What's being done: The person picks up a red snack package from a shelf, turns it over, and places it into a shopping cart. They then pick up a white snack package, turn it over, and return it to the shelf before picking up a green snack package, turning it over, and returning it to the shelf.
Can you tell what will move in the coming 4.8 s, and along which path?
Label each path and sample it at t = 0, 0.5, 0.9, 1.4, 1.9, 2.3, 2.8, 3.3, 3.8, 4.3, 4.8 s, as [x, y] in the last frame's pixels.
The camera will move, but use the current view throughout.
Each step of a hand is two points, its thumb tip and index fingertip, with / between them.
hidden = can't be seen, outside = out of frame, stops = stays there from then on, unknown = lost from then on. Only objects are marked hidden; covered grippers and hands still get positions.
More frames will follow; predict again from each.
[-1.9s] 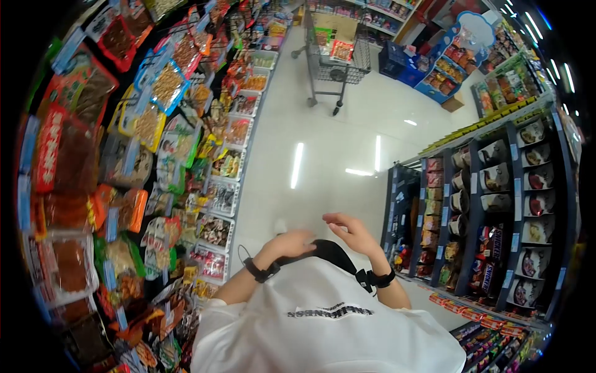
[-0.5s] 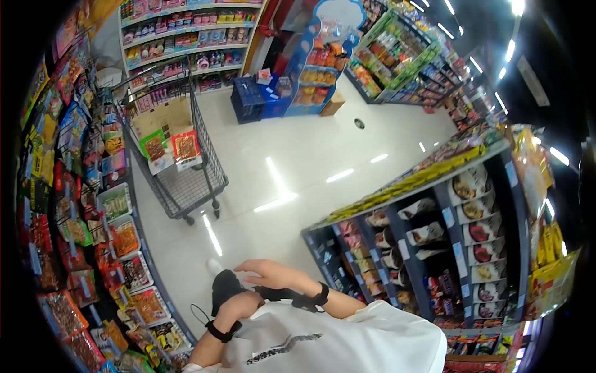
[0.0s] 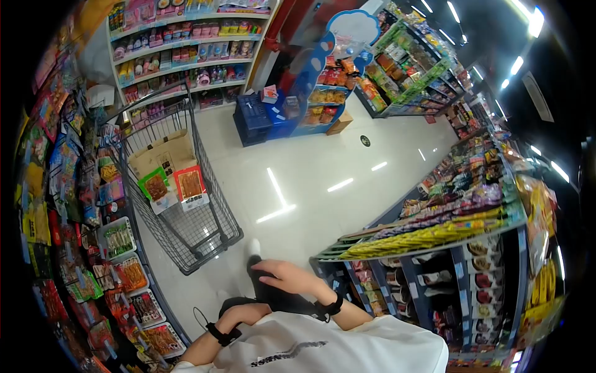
red and white snack package: [191, 186] [191, 186] [191, 186] [191, 186] [191, 186] [189, 187] [180, 187] [177, 193] [191, 191] [215, 240] outside
left hand: [271, 326]/[270, 324] [267, 251]/[267, 253] [177, 161]/[175, 162] [186, 201]/[190, 203] [199, 211]/[196, 208] [200, 210]/[194, 205] [195, 197]/[187, 198] [180, 193]/[175, 192] [185, 215]/[166, 207] [232, 289]/[226, 286] outside
right hand: [263, 279]/[255, 268] [256, 184]/[248, 177] [232, 162]/[223, 158] [195, 205]/[196, 207] [199, 205]/[201, 206] [202, 207]/[205, 207] [198, 194]/[194, 186] [189, 182]/[187, 180] [211, 161]/[210, 159] [226, 195]/[215, 197] outside

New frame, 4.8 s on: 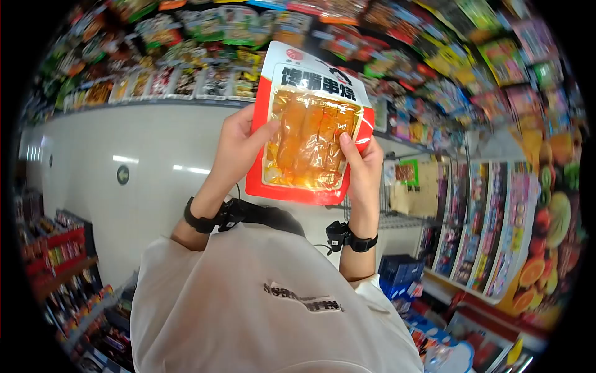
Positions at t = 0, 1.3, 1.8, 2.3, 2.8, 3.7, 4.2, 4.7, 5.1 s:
red and white snack package: [310, 126] [114, 70] [70, 118] [57, 124] [47, 81] hidden hidden hidden hidden
left hand: [276, 121]/[283, 112] [108, 90]/[107, 89] [68, 138]/[62, 139] [51, 135]/[48, 136] unknown
right hand: [341, 134]/[340, 125] [120, 52]/[123, 52] [65, 105]/[67, 101] [57, 111]/[59, 110] [50, 70]/[52, 70] unknown

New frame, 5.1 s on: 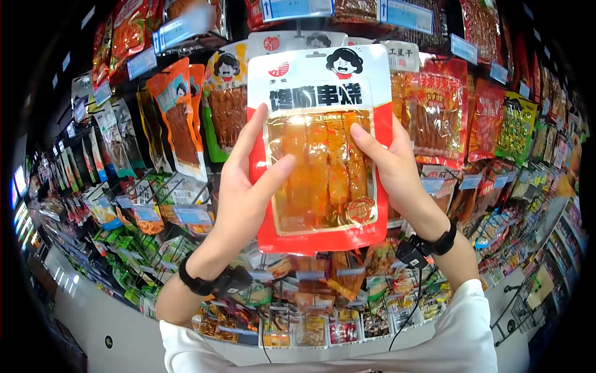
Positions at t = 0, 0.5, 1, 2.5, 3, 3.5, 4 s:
red and white snack package: [321, 149] [311, 103] [307, 109] [292, 113] hidden hidden hidden
left hand: [290, 159]/[263, 110] [293, 114]/[253, 67] [287, 111]/[251, 70] [284, 228]/[273, 187] [333, 367]/[340, 353] outside outside
right hand: [355, 127]/[351, 108] [339, 78]/[339, 59] [332, 77]/[331, 61] [315, 216]/[317, 172] [345, 353]/[338, 346] outside outside

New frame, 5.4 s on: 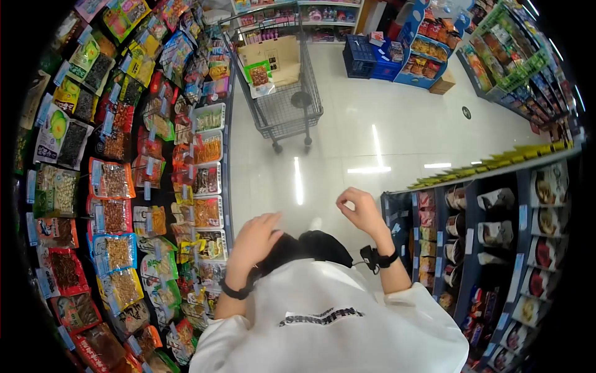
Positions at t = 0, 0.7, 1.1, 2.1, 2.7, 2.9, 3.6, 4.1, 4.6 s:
green and white snack package: [260, 78] [260, 78] [260, 78] [260, 78] [256, 77] [258, 78] [269, 63] [281, 45] [315, 82]
left hand: [280, 233]/[279, 214] [279, 96]/[280, 86] [289, 71]/[287, 69] [268, 75]/[266, 77] [271, 99]/[267, 99] [272, 100]/[268, 100] [268, 74]/[282, 71] [267, 41]/[266, 44] [310, 69]/[306, 70]
right hand: [342, 205]/[342, 202] [335, 79]/[332, 79] [351, 55]/[349, 56] [277, 53]/[275, 54] [263, 67]/[260, 60] [265, 66]/[262, 63] [267, 54]/[269, 55] [307, 45]/[306, 45] [334, 64]/[329, 68]

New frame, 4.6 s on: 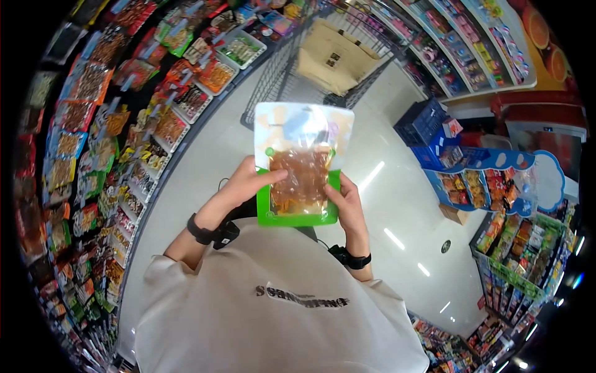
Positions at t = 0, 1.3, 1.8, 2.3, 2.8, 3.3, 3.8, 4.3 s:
green and white snack package: [300, 166] hidden hidden hidden hidden [51, 286] [59, 311] [80, 335]

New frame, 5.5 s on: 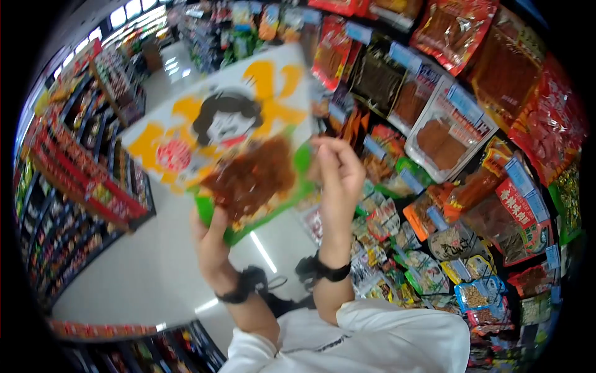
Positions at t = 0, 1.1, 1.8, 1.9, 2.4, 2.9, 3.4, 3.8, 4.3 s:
green and white snack package: [237, 154] [193, 58] [271, 30] [271, 25] outside outside outside outside outside
left hand: [220, 209]/[218, 186] [180, 79]/[182, 73] [251, 37]/[253, 44] [253, 31]/[253, 38] outside outside outside outside outside
right hand: [319, 149]/[310, 144] [230, 51]/[235, 47] [282, 31]/[291, 28] [285, 22]/[300, 15] outside outside outside outside outside

